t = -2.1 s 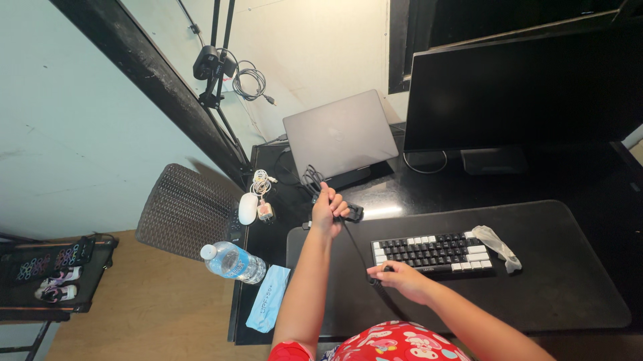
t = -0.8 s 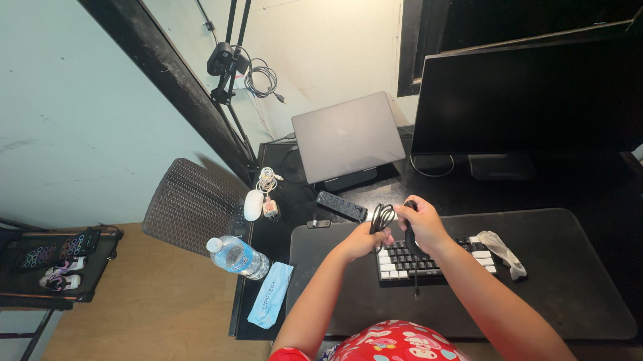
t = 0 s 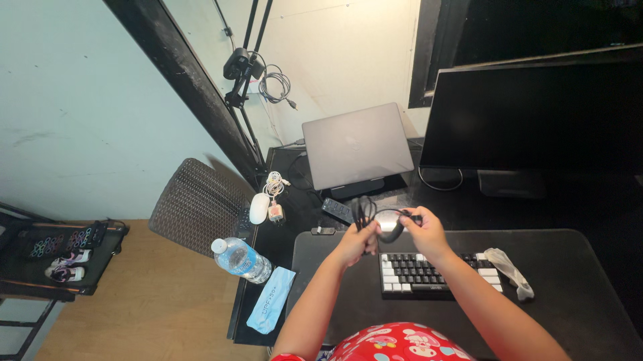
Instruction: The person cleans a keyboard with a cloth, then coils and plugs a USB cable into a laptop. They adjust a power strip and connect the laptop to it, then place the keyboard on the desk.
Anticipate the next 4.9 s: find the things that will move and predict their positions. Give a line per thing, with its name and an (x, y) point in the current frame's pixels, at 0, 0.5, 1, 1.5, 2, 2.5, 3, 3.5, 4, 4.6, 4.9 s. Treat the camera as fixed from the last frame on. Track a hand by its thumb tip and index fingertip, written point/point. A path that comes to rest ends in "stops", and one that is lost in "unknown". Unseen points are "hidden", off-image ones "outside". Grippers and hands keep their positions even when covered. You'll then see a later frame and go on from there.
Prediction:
black coiled USB cable: (366, 218) (386, 223) (371, 227) (381, 229) (386, 230) (392, 237) (388, 238) (382, 230) (394, 239) stops
left hand: (376, 223)/(379, 233) (389, 230)/(392, 244) (377, 233)/(378, 248) (403, 251)/(394, 245) (402, 245)/(400, 242) (404, 252)/(403, 251) (402, 251)/(404, 253) (395, 243)/(395, 248) (413, 262)/(411, 250) (406, 263)/(404, 262) (406, 265)/(406, 260)
right hand: (402, 218)/(402, 214) (412, 211)/(413, 209) (411, 236)/(407, 223) (423, 234)/(415, 239) (412, 247)/(402, 243) (410, 256)/(406, 245) (413, 251)/(410, 247) (436, 238)/(431, 241) (420, 250)/(416, 256) (421, 262)/(418, 258) (424, 270)/(421, 260)

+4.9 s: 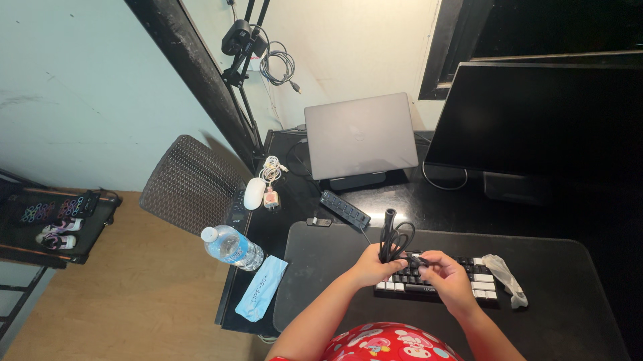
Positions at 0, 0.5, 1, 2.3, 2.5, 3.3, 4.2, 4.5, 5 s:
black coiled USB cable: (393, 242) (391, 241) (395, 237) (411, 237) (407, 234) (398, 228) (417, 235) (421, 231) (417, 228)
left hand: (405, 265)/(405, 260) (403, 261)/(403, 260) (402, 249)/(402, 255) (408, 250)/(406, 244) (410, 247)/(409, 249) (404, 245)/(402, 245) (412, 257)/(405, 224) (414, 258)/(418, 234) (407, 246)/(408, 224)
right hand: (423, 270)/(420, 260) (423, 273)/(420, 268) (426, 273)/(420, 266) (424, 262)/(422, 256) (427, 261)/(423, 253) (418, 265)/(419, 250) (414, 246)/(414, 252) (417, 242)/(420, 251) (418, 246)/(417, 238)

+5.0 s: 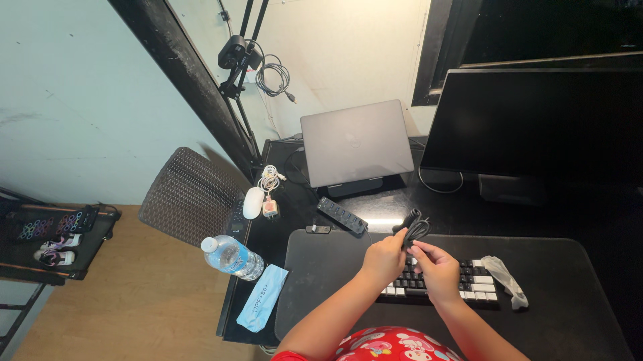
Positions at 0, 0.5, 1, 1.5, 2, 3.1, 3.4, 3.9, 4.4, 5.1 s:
black coiled USB cable: (413, 232) (411, 232) (412, 235) (415, 237) (402, 225) (414, 247) (411, 237) (409, 229) (419, 244) (408, 224)
left hand: (404, 250)/(404, 228) (401, 246)/(403, 237) (402, 245)/(403, 248) (397, 227)/(401, 249) (398, 230)/(397, 220) (416, 265)/(417, 254) (414, 251)/(411, 253) (410, 245)/(405, 220) (409, 241)/(407, 221) (398, 225)/(393, 228)
right hand: (415, 249)/(414, 242) (420, 251)/(418, 243) (415, 253)/(414, 247) (411, 253)/(408, 247) (436, 263)/(433, 250) (415, 261)/(413, 261) (412, 265)/(410, 256) (416, 247)/(412, 254) (407, 243)/(403, 238) (413, 247)/(411, 240)

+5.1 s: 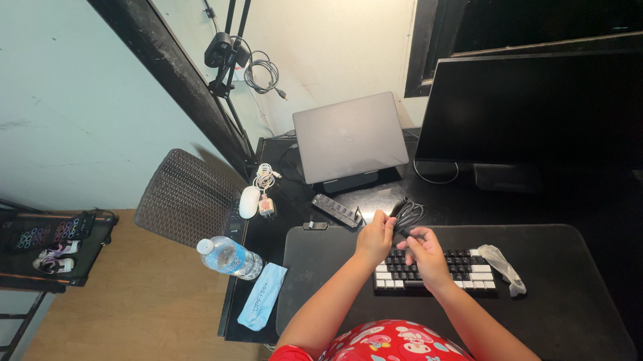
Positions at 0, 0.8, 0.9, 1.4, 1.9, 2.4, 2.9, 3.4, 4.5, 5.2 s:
black coiled USB cable: (404, 218) (410, 241) (411, 240) (419, 248) (407, 257) (396, 253) (396, 248) (342, 202) (345, 229) (364, 224)
black USB hub power strip: (337, 211) (337, 211) (337, 211) (337, 211) (337, 211) (337, 211) (337, 211) (337, 211) (322, 193) (344, 174)
left hand: (394, 219)/(389, 223) (406, 232)/(399, 231) (407, 233)/(399, 232) (414, 253)/(397, 252) (401, 264)/(382, 259) (391, 258)/(378, 254) (393, 254)/(392, 236) (341, 217)/(343, 204) (355, 239)/(352, 235) (368, 233)/(365, 228)
right hand: (409, 240)/(408, 233) (410, 228)/(410, 225) (413, 228)/(412, 226) (411, 235)/(408, 238) (394, 246)/(394, 248) (398, 250)/(387, 246) (395, 258)/(390, 242) (407, 243)/(414, 213) (354, 218)/(354, 203) (373, 184)/(375, 174)

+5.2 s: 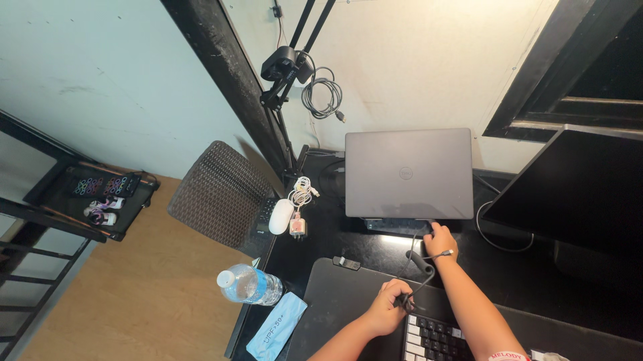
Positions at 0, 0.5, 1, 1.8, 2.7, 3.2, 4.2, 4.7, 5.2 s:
black coiled USB cable: (410, 294) (397, 292) (396, 291) (403, 302) (368, 296) (409, 300) (443, 299) (443, 299) (437, 297)
black USB hub power strip: (398, 227) (384, 232) (397, 223) (397, 224) (392, 229) (392, 229) (398, 226) stops
left hand: (412, 306)/(410, 300) (400, 296)/(401, 292) (394, 287)/(395, 285) (399, 297)/(402, 295) (371, 292)/(372, 281) (405, 297)/(408, 279) (417, 250)/(416, 227) (412, 251)/(420, 233) (406, 253)/(418, 233)
right hand: (425, 233)/(430, 222) (413, 246)/(416, 225) (419, 231)/(428, 219) (421, 233)/(430, 219) (415, 222)/(420, 218) (420, 234)/(429, 227) (443, 230)/(433, 236) (430, 238)/(433, 224) (424, 229)/(427, 222)

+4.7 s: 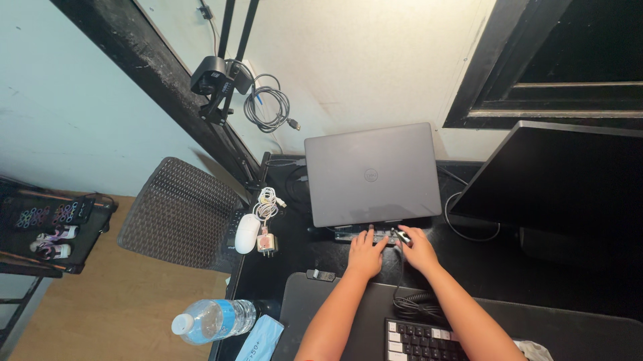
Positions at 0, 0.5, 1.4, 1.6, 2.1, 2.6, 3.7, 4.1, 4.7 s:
black coiled USB cable: (414, 304) (408, 304) (404, 295) (403, 293) (405, 292) (398, 292) (395, 290) stops
left hand: (380, 255)/(387, 236) (375, 259)/(386, 236) (374, 260)/(386, 235) (380, 259)/(386, 233) (379, 247)/(379, 225) (376, 245)/(372, 223) (374, 243)/(371, 223) (370, 240)/(372, 223) (378, 245)/(379, 223)
right hand: (397, 241)/(400, 226) (390, 234)/(392, 226) (391, 226)/(398, 232) (389, 224)/(396, 230) (394, 223)/(399, 226) (388, 225)/(394, 228) (387, 229)/(396, 238) (389, 230)/(396, 238) (389, 234)/(395, 241)

